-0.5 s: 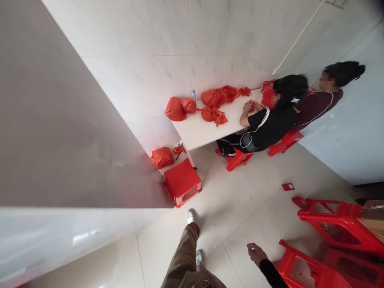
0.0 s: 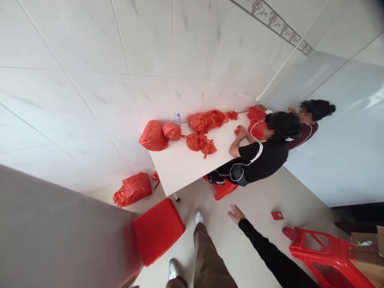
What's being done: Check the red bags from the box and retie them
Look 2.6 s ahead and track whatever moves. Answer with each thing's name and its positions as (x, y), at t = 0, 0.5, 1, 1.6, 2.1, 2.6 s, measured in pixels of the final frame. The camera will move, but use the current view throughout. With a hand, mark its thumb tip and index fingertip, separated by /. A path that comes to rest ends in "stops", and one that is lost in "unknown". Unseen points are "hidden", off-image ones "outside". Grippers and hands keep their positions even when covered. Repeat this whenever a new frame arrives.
plump red plastic bag: (193, 142) (193, 142) (195, 147) (179, 163) (184, 164) (180, 232)
small knotted red plastic bag: (207, 146) (203, 142) (202, 145) (189, 159) (192, 161) (178, 217)
red plastic bag of packets: (239, 130) (239, 130) (239, 130) (239, 130) (199, 158) (191, 215)
right hand: (227, 207)/(228, 206) (200, 140)/(208, 139) (203, 142)/(205, 139) (194, 151)/(192, 145) (196, 154)/(195, 152) (191, 213)/(185, 208)

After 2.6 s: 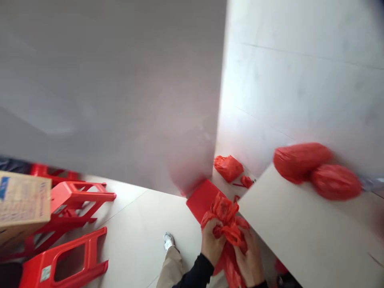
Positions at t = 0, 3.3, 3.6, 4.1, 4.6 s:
plump red plastic bag: (216, 228) hidden (138, 84) stops
small knotted red plastic bag: (227, 218) (145, 82) stops
red plastic bag of packets: (235, 244) (144, 78) (146, 86) (149, 90) (148, 89)
right hand: (237, 242)/(238, 229) (144, 78)/(144, 77) (146, 87)/(144, 84) (151, 89)/(150, 89) (150, 87)/(149, 85)

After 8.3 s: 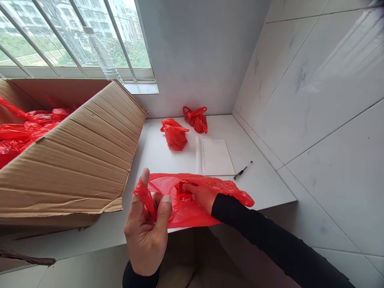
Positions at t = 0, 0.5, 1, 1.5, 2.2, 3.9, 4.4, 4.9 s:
red plastic bag of packets: (189, 202) (190, 203) (188, 191) (191, 195) (183, 188) (198, 179) (199, 185) (198, 186)
right hand: (188, 193)/(183, 191) (183, 195)/(177, 190) (242, 182)/(236, 173) (222, 153)/(214, 147) (222, 148)/(223, 151) (227, 154)/(224, 157) (220, 160)/(222, 160) (226, 155)/(229, 157)

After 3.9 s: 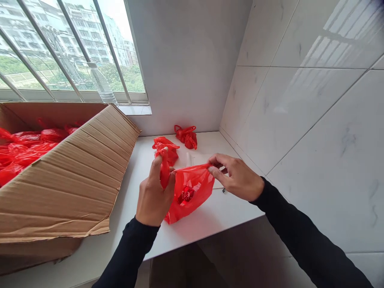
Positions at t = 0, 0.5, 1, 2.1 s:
left hand: (177, 173)/(167, 153) (172, 172)/(155, 147) (164, 172)/(161, 166) (169, 171)/(172, 173)
right hand: (211, 169)/(209, 172) (206, 175)/(208, 174) (209, 170)/(213, 171) (184, 161)/(180, 167)

